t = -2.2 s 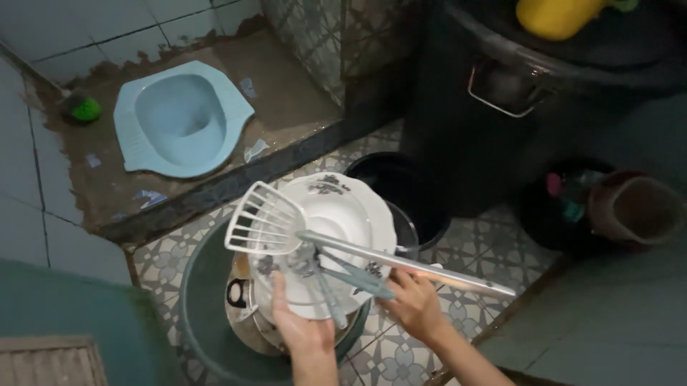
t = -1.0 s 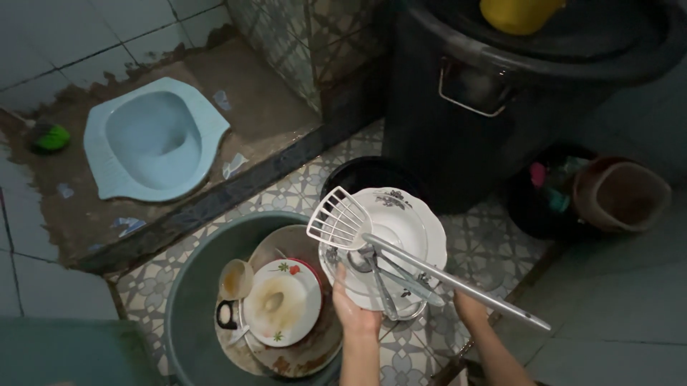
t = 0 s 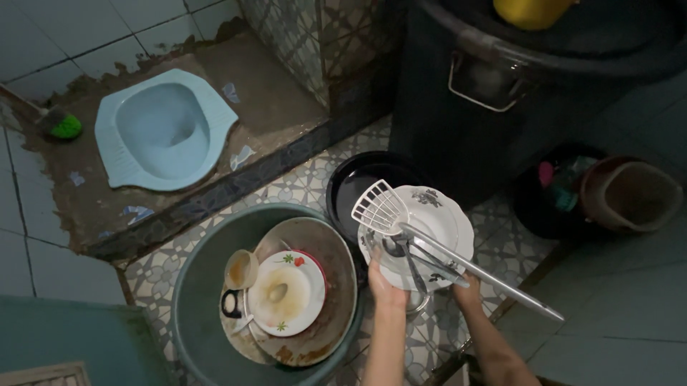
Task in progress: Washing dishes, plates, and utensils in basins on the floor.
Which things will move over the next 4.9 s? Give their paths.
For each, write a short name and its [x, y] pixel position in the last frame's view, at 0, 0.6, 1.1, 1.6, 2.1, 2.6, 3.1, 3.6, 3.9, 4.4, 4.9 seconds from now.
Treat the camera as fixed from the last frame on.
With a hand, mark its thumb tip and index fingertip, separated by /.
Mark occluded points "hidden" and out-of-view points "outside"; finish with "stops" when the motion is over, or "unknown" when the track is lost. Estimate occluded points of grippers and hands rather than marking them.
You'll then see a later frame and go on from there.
white plate with black flowers: [415, 238] [414, 243] [405, 250] [397, 254] [396, 260] [397, 266] [360, 260] [353, 259] [354, 260] [397, 241] [403, 235]
clear glass plate: [410, 243] [410, 243] [402, 250] [398, 253] [400, 254] [421, 227] [479, 221] [490, 257] [476, 266] [472, 274] [466, 278]
metal slotted spatula: [438, 247] [437, 235] [430, 243] [425, 248] [422, 256] [455, 223] [488, 217] [487, 247] [477, 256] [462, 261] [453, 264]
bunch of metal spoons: [414, 259] [413, 262] [406, 268] [400, 272] [402, 278] [415, 254] [466, 229] [472, 256] [466, 259] [458, 263] hidden
left hand: [376, 247]/[389, 235] [378, 248]/[387, 237] [373, 255]/[380, 243] [366, 259]/[377, 247] [365, 264]/[377, 253] [370, 269]/[383, 258] [339, 269]/[348, 255] [331, 271]/[340, 257] [331, 273]/[341, 258] [370, 250]/[380, 241] [374, 242]/[386, 234]
right hand: [453, 278]/[450, 272] [451, 287]/[452, 282] [450, 285]/[457, 279] [473, 214]/[456, 216] [437, 238]/[425, 242] [466, 232]/[451, 232] [513, 237]/[500, 235] [510, 272]/[500, 272] [494, 286]/[485, 285] [484, 285]/[479, 287] [476, 286]/[478, 291]

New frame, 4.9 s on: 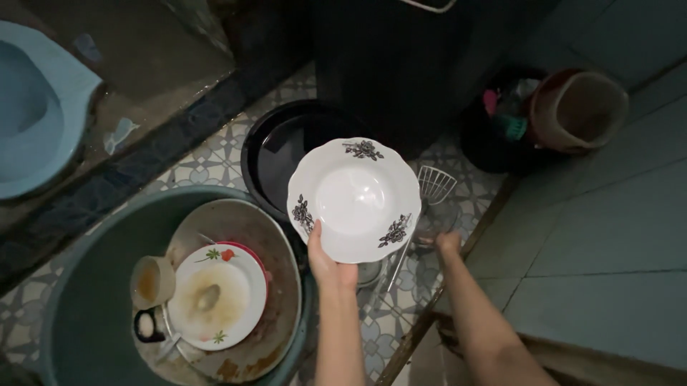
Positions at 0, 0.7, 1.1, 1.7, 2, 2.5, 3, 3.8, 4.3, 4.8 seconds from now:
white plate with black flowers: [354, 199] [380, 205] [412, 198] [441, 198] [431, 201] [434, 206] [421, 197] stops
clear glass plate: [432, 223] [446, 218] hidden hidden hidden hidden hidden hidden hidden hidden
metal slotted spatula: [416, 220] [398, 257] stops
white plate with red flowers: [217, 296] [217, 296] [217, 296] [217, 296] [217, 296] [217, 296] [217, 296] [212, 290] [214, 287] [218, 278]
metal spoon: [193, 313] [193, 313] [193, 313] [193, 313] [193, 313] [193, 313] [193, 313] [193, 313] [193, 313] [173, 319]
left hand: [317, 223]/[331, 207] [347, 228]/[354, 215] [379, 213]/[382, 203] [351, 222]/[345, 204] [342, 229]/[339, 210] [333, 235]/[334, 217] [289, 242]/[287, 226] [230, 313]/[229, 315] [228, 308]/[228, 307] [247, 301]/[248, 299]
right hand: [443, 229]/[445, 233] [474, 209]/[471, 212] [450, 186]/[445, 181] [469, 214]/[472, 212] [457, 214]/[460, 215] [453, 221]/[462, 226] [454, 176]/[469, 173] [247, 253]/[249, 240] [245, 265]/[254, 247] [245, 249]/[244, 236]

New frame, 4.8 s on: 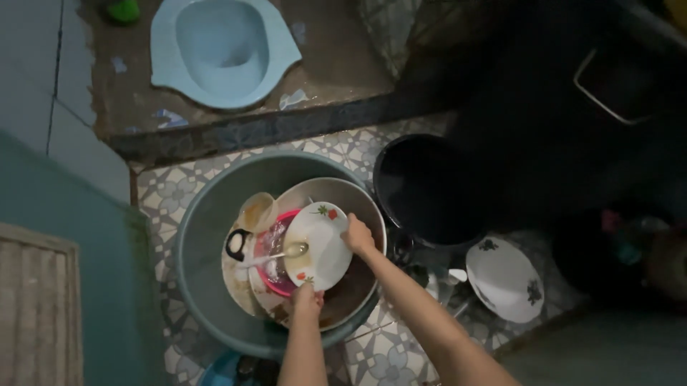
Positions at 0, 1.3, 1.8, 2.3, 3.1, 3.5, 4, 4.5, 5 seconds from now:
white plate with red flowers: [318, 246] [278, 222] [294, 238] [304, 235] [292, 244] [275, 249] [273, 250] [291, 249] [296, 243]
metal spoon: [273, 256] [230, 299] stops
dark green scouring pad: [418, 277] [418, 277] [418, 277] [418, 277] [418, 277] [409, 286] [406, 293] [417, 270] [278, 252]
left hand: [310, 283]/[310, 282] [244, 252]/[254, 240] [255, 257]/[263, 246] [272, 247]/[278, 241] [265, 245]/[264, 237] [244, 258]/[248, 249] [239, 260]/[244, 250] [259, 259]/[263, 249] [260, 261]/[272, 253]
right hand: [345, 236]/[349, 225] [340, 220]/[339, 219] [424, 208]/[417, 211] [324, 215]/[322, 232] [439, 317]/[435, 318] [392, 296]/[417, 280] [398, 300]/[405, 287] [408, 284]/[418, 262] [273, 272]/[276, 254]

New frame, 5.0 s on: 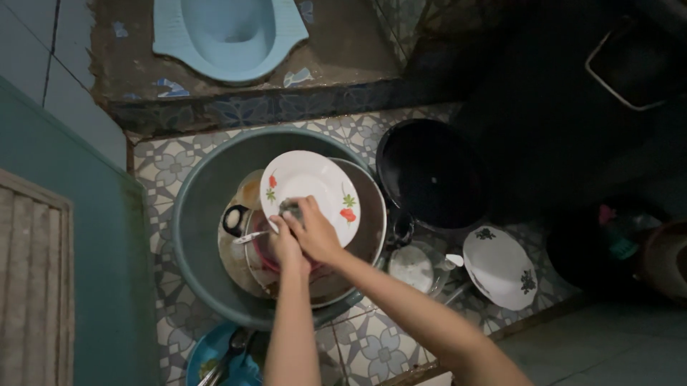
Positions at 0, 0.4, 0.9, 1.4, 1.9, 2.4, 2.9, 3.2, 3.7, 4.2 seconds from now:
white plate with red flowers: [310, 198] [308, 211] [297, 211] [277, 207] [283, 208] [317, 212] [304, 218] [279, 217] [264, 214] [297, 196]
dark green scouring pad: [291, 209] [286, 204] [262, 220] [239, 224] [246, 222] [283, 198] [258, 213] [291, 223] [291, 238] [299, 217]
left hand: [274, 215]/[284, 210] [262, 223]/[273, 213] [245, 233]/[261, 220] [220, 237]/[245, 222] [224, 241]/[247, 219] [254, 229]/[281, 212] [243, 236]/[266, 218] [224, 243]/[253, 220] [209, 237]/[233, 217] [273, 207]/[258, 202]
right hand: [288, 222]/[291, 206] [286, 213]/[289, 196] [264, 234]/[268, 214] [241, 239]/[243, 218] [245, 237]/[250, 216] [269, 219]/[270, 177] [252, 223]/[245, 176] [294, 233]/[281, 209] [295, 248]/[279, 223] [299, 210]/[298, 186]

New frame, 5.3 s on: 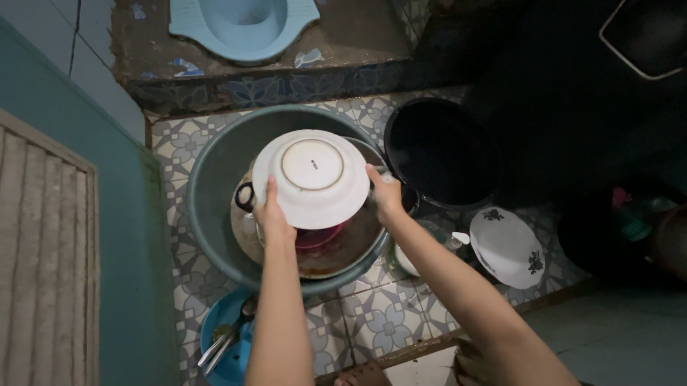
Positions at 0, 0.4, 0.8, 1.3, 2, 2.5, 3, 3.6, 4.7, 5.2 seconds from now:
white plate with red flowers: [311, 178] [326, 196] [322, 181] [324, 188] [327, 193] [316, 192] [321, 173] [318, 179] [331, 169] [342, 158]
dark green scouring pad: [384, 180] [352, 145] [284, 202] [365, 152] [319, 179] [306, 190] [425, 204] [420, 251] [413, 243] [413, 243]
left hand: [272, 178]/[273, 177] [293, 184]/[288, 179] [266, 194]/[283, 181] [266, 190]/[276, 182] [269, 186]/[280, 183] [265, 187]/[279, 183] [295, 153]/[297, 156] [315, 160]/[307, 157] [336, 149]/[329, 146] [336, 164]/[332, 159]
right hand: [368, 167]/[365, 170] [338, 137]/[343, 143] [292, 210]/[286, 202] [359, 144]/[356, 138] [328, 185]/[306, 155] [319, 205]/[302, 178] [417, 194]/[414, 197] [413, 240]/[416, 231] [395, 135]/[384, 144] [425, 145]/[413, 144]

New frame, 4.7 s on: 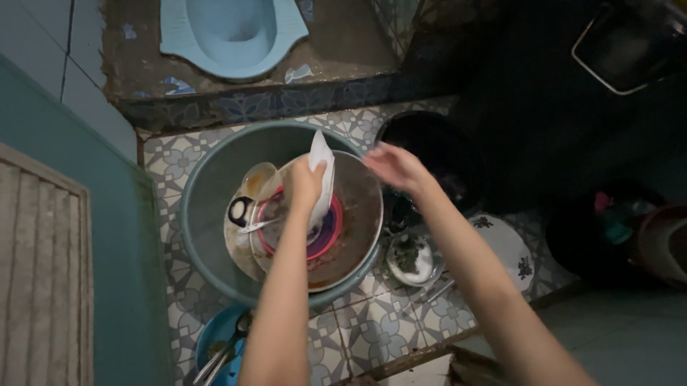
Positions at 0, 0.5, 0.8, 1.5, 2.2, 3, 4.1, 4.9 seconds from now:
white plate with red flowers: [321, 180] [332, 170] [310, 171] [317, 157] [320, 169] [317, 182] [324, 180] [305, 168]
left hand: [326, 161]/[319, 158] [326, 176]/[322, 171] [320, 193]/[324, 194] [321, 181]/[325, 177] [289, 175]/[294, 165] [294, 179]/[294, 169] [281, 174]/[286, 177] [264, 163]/[276, 162]
right hand: [384, 145]/[373, 155] [413, 154]/[401, 154] [424, 176]/[412, 179] [333, 184]/[332, 179] [358, 200]/[344, 193] [325, 160]/[310, 162] [293, 201]/[285, 174] [326, 204]/[304, 190]

